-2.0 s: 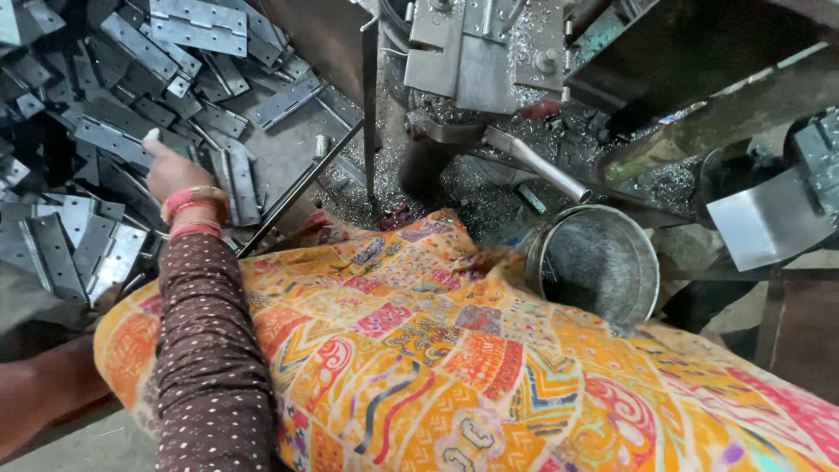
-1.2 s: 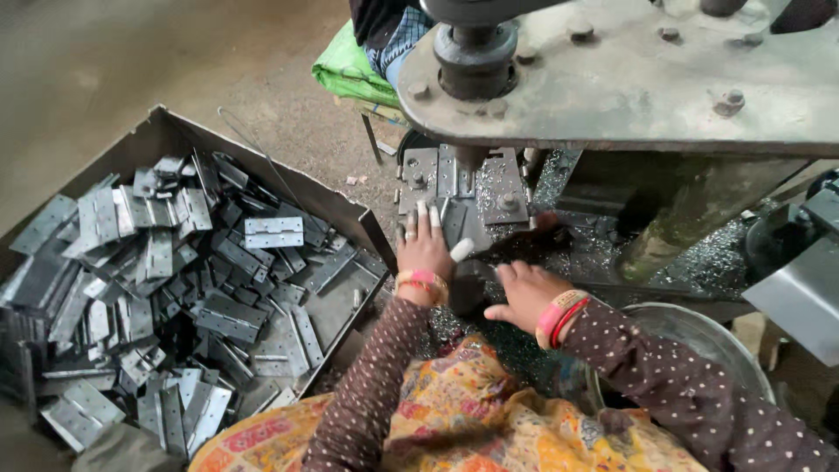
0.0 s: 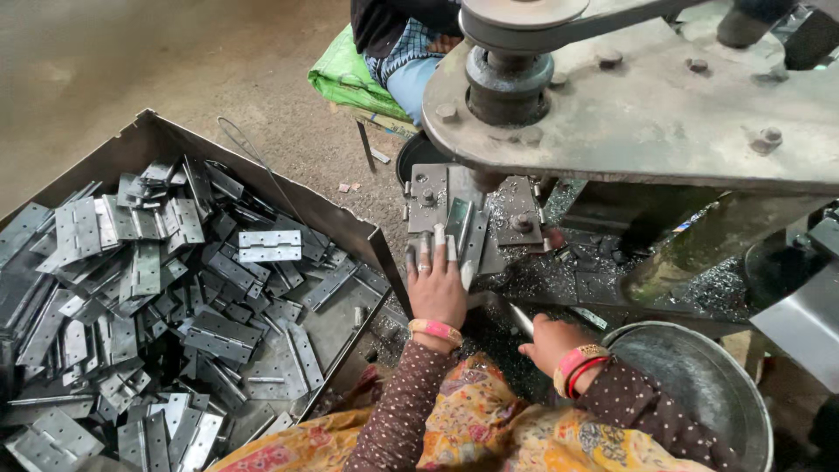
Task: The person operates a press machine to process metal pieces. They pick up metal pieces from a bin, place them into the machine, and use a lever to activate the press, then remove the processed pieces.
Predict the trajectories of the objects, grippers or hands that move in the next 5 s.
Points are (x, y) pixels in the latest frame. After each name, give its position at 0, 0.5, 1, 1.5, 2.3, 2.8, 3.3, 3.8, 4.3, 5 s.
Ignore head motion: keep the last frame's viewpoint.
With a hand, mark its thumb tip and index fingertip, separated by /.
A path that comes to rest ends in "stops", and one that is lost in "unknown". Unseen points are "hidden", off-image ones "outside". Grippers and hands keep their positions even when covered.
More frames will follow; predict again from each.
steel butt hinge: (465, 231) (472, 207) (468, 207) (472, 190) (468, 183) (483, 268) (440, 227) (471, 218) (471, 207) (466, 192)
left hand: (476, 285)/(451, 250) (472, 243)/(467, 234) (470, 242)/(462, 240) (475, 231)/(470, 226) (464, 218)/(463, 211) (474, 284)/(476, 265) (451, 250)/(437, 231) (482, 241)/(466, 225) (474, 238)/(465, 221) (473, 236)/(465, 229)
right hand: (522, 346)/(544, 331) (531, 354)/(549, 339) (524, 360)/(541, 354) (524, 345)/(546, 337) (521, 353)/(541, 346) (523, 308)/(556, 276) (515, 323)/(537, 305) (523, 352)/(541, 343) (525, 341)/(545, 336) (520, 354)/(541, 350)

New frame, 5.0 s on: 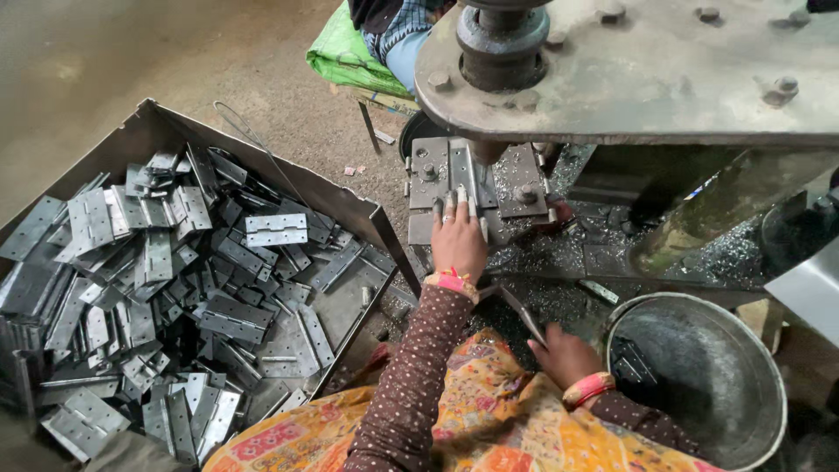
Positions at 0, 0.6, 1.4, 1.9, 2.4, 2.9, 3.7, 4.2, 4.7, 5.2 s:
bent metal press lever: (513, 302) (515, 303) (547, 288) (559, 292) (557, 294) (557, 295) (552, 294) (520, 306) (526, 297) (519, 305)
steel butt hinge: (472, 177) (472, 169) (477, 169) (477, 169) (477, 169) (477, 169) (477, 169) (477, 169) (477, 169) (477, 161)
steel butt hinge: (235, 319) (235, 319) (235, 319) (235, 319) (235, 319) (235, 319) (243, 314) (379, 243) (485, 231) (480, 219)
left hand: (480, 221)/(472, 214) (482, 216)/(472, 209) (263, 289)/(216, 289) (280, 307)/(250, 310) (282, 307)/(264, 301) (289, 315)/(258, 309) (279, 310)/(273, 306) (368, 233)/(355, 203) (505, 255)/(478, 234) (485, 247)/(473, 235)
right hand: (532, 339)/(553, 335) (535, 347)/(554, 345) (573, 335)/(605, 332) (586, 348)/(609, 336) (586, 350)/(608, 337) (586, 351)/(608, 339) (579, 348)/(605, 341) (544, 356)/(567, 347) (540, 340)/(564, 328) (538, 352)/(559, 338)

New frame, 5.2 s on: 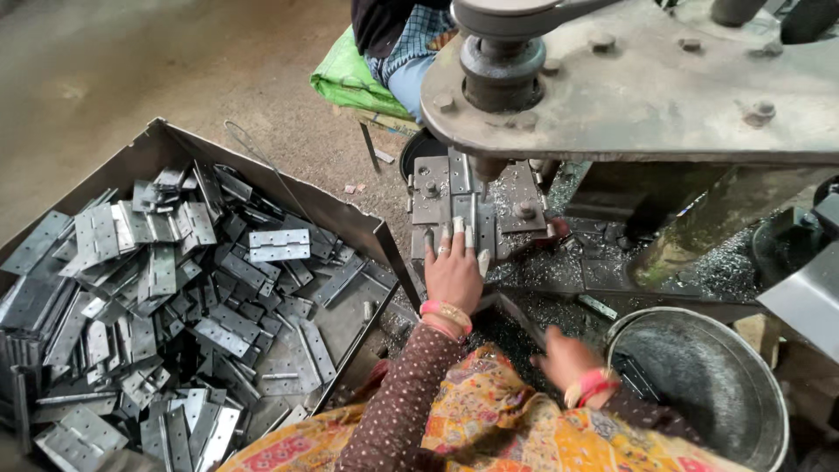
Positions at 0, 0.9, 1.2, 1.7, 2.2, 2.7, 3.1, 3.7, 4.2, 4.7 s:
steel butt hinge: (473, 224) (474, 197) (472, 197) (475, 196) (469, 186) (494, 271) (461, 231) (473, 222) (472, 205) (469, 209)
left hand: (479, 252)/(467, 241) (482, 230)/(473, 226) (483, 236)/(471, 232) (477, 236)/(473, 227) (462, 221)/(463, 219) (482, 289)/(486, 271) (473, 252)/(461, 232) (483, 250)/(469, 247) (473, 237)/(469, 230) (472, 249)/(465, 245)
right hand: (533, 357)/(553, 343) (538, 355)/(559, 342) (526, 343)/(548, 331) (534, 354)/(555, 342) (530, 349)/(551, 346) (522, 309)/(550, 289) (520, 313)/(548, 292) (533, 354)/(549, 343) (532, 335)/(554, 332) (528, 334)/(549, 332)

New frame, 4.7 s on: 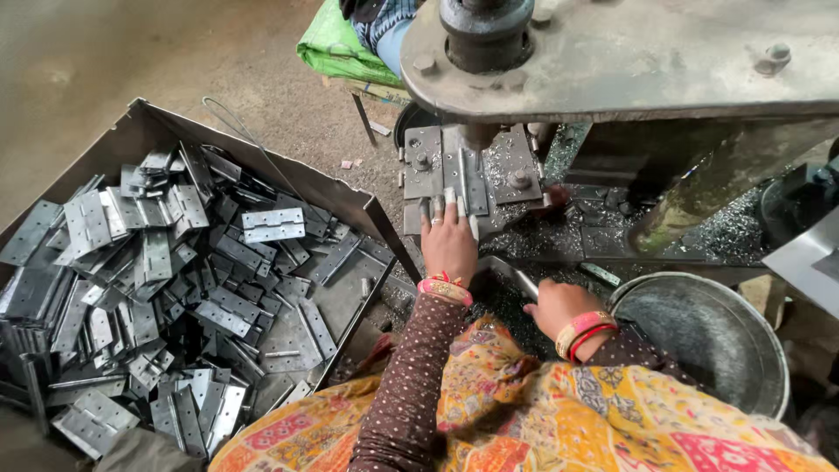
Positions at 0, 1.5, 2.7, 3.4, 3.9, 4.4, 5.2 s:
bent metal press lever: (514, 275) (529, 287) (521, 281) (516, 295) stops
steel butt hinge: (464, 182) (461, 147) (466, 151) (462, 142) hidden hidden hidden
steel butt hinge: (312, 333) (312, 333) (431, 213) (470, 197) (465, 177) (468, 160) (469, 164)
left hand: (469, 225)/(461, 220) (469, 215)/(464, 209) (425, 227)/(419, 202) (480, 225)/(463, 211) (474, 212)/(460, 196) (473, 200)/(470, 198) (472, 216)/(468, 212)
right hand: (530, 308)/(551, 305) (543, 333)/(571, 334) (542, 325)/(568, 316) (538, 336)/(561, 334) (535, 331)/(555, 327) (538, 330)/(561, 320) (535, 337)/(557, 329)

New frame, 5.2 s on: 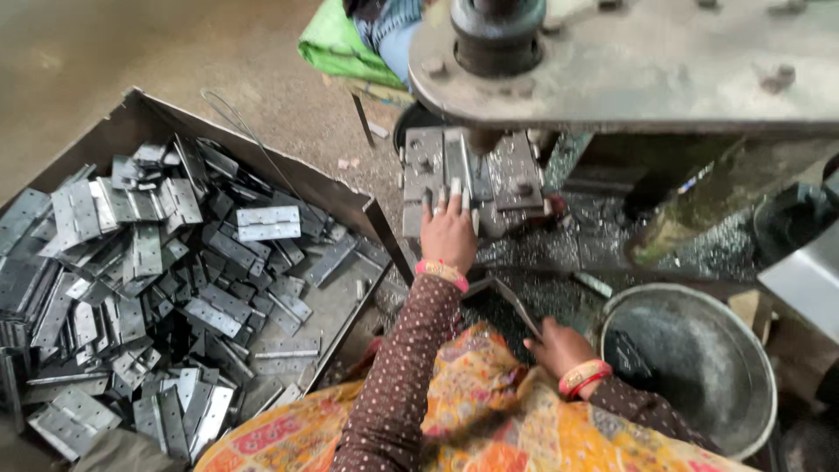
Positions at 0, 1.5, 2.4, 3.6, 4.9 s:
bent metal press lever: (507, 294) (507, 283) (512, 288) (516, 285) (540, 280)
steel butt hinge: (467, 167) (435, 215) (470, 197) (465, 165) (473, 159)
steel butt hinge: (218, 311) (218, 311) (218, 311) (218, 311) (217, 336)
left hand: (468, 218)/(464, 214) (457, 230)/(443, 208) (469, 233)/(462, 213) (468, 213)/(464, 214) (254, 317)/(239, 311)
right hand: (526, 341)/(548, 333) (523, 308)/(540, 287) (535, 329)/(552, 320) (528, 322)/(553, 315) (563, 328)/(591, 317)

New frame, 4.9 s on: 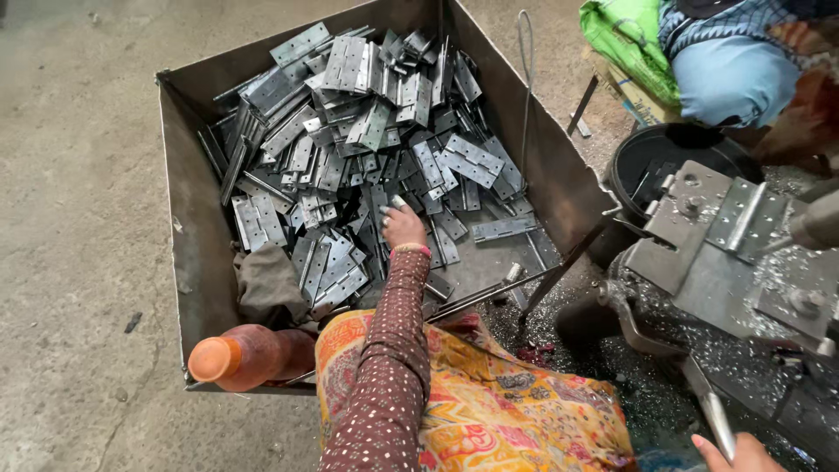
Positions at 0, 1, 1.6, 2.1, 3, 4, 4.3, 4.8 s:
bent metal press lever: (690, 370) (686, 370) (681, 361) (678, 376) (648, 373) (701, 377) (682, 368) (653, 364)
steel butt hinge: (745, 218) (745, 218) (747, 195) hidden hidden hidden hidden hidden
steel butt hinge: (379, 214) (765, 300) (759, 273) (779, 259) (782, 228) (733, 278) (750, 294) (760, 277)
left hand: (401, 214)/(392, 201) (703, 317)/(691, 289) (695, 323)/(679, 285) (703, 290)/(702, 270) (714, 257)/(696, 250) (695, 298)/(695, 278) (694, 311)/(683, 268) (703, 296)/(687, 282)
right hand: (685, 430)/(722, 441) (672, 418)/(702, 428) (669, 409)/(701, 418) (664, 420)/(698, 430) (647, 418)/(668, 434) (694, 409)/(739, 406) (666, 420)/(707, 421) (649, 418)/(674, 430)

